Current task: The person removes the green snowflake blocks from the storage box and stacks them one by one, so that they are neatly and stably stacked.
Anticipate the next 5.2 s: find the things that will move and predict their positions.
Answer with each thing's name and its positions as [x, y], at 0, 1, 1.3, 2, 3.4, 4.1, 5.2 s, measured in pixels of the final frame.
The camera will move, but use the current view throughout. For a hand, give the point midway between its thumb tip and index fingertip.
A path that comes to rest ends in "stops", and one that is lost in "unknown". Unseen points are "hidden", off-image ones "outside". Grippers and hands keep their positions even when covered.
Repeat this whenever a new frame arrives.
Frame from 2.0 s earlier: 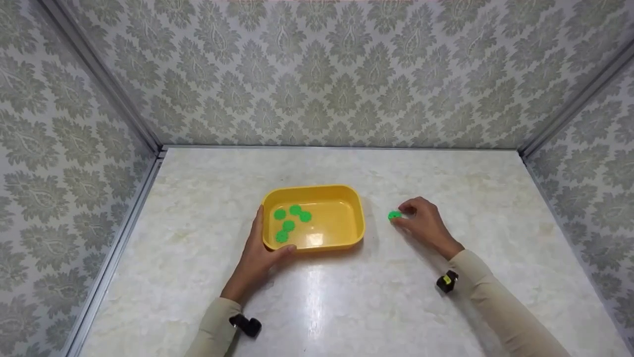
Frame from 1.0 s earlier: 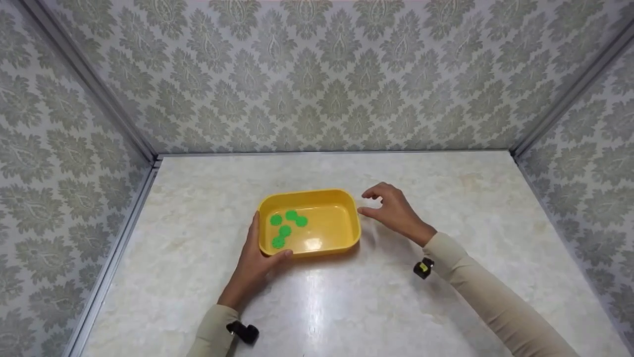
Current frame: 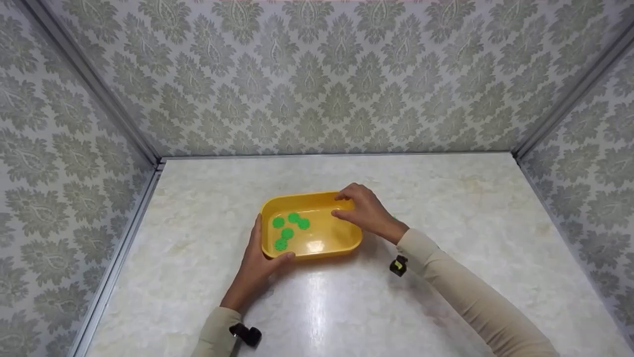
green snowflake block: [303, 224] [303, 224] [303, 224] [303, 224] [304, 229] [318, 222] [354, 212]
right hand: [327, 205] [306, 214] [303, 215] [289, 216] [300, 228] [313, 222] [348, 213]

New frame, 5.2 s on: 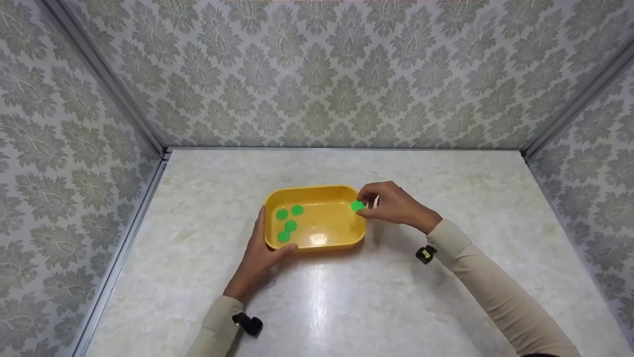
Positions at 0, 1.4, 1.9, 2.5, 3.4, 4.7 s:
green snowflake block: [358, 206] [385, 209] [394, 212] stops
right hand: [351, 208] [378, 211] [387, 212] [389, 216] [386, 207] [333, 203]

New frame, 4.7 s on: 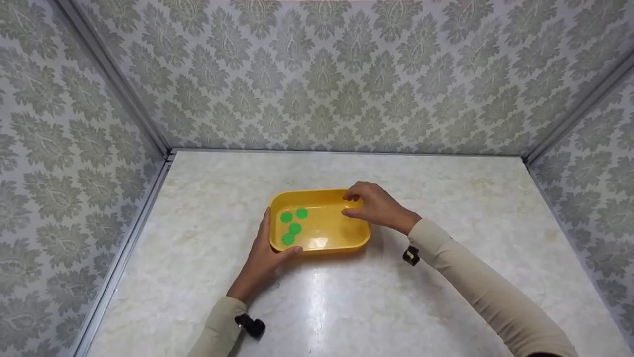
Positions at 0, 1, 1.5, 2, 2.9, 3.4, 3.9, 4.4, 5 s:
green snowflake block: [301, 213] [301, 213] [301, 213] [301, 213] [303, 220] [301, 221] [305, 215] [316, 211] [330, 213]
right hand: [337, 206] [309, 209] [300, 212] [296, 217] [299, 218] [301, 221] [301, 213] [312, 211] [326, 214]

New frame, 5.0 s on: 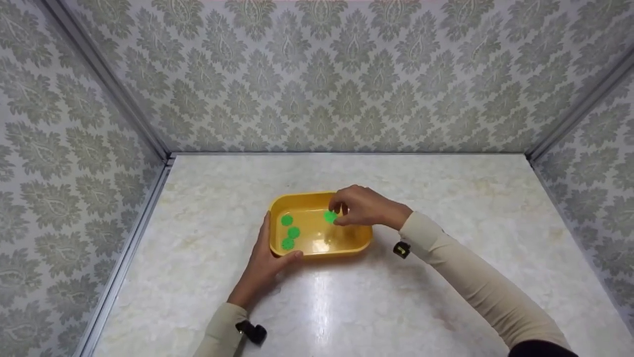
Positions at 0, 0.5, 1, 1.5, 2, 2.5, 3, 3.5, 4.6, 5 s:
green snowflake block: [331, 216] [346, 212] [368, 209] [384, 213] [396, 219] [401, 220] [401, 220] [401, 221] hidden hidden
right hand: [327, 217] [342, 214] [363, 211] [379, 215] [390, 219] [396, 221] [395, 221] [395, 221] [366, 212] [352, 213]

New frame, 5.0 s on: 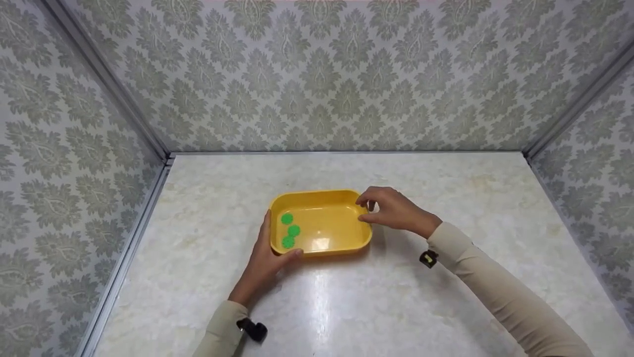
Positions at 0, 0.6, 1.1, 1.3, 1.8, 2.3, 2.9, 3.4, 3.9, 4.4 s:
right hand: [352, 211] [331, 216] [318, 220] [313, 221] [305, 223] [298, 234] [291, 240] [287, 242] stops

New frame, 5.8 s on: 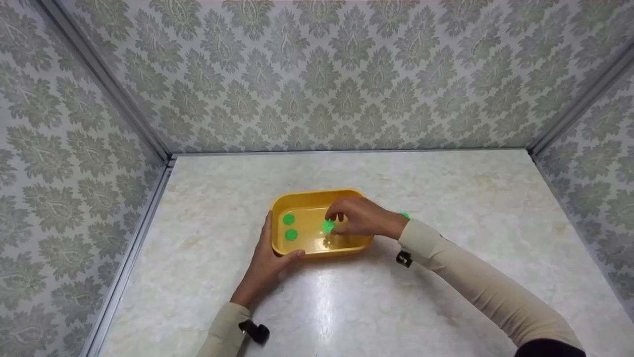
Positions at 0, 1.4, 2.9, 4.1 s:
green snowflake block: [329, 227] [363, 212] [399, 213] [402, 217]
right hand: [323, 226] [357, 214] [391, 215] [396, 217]

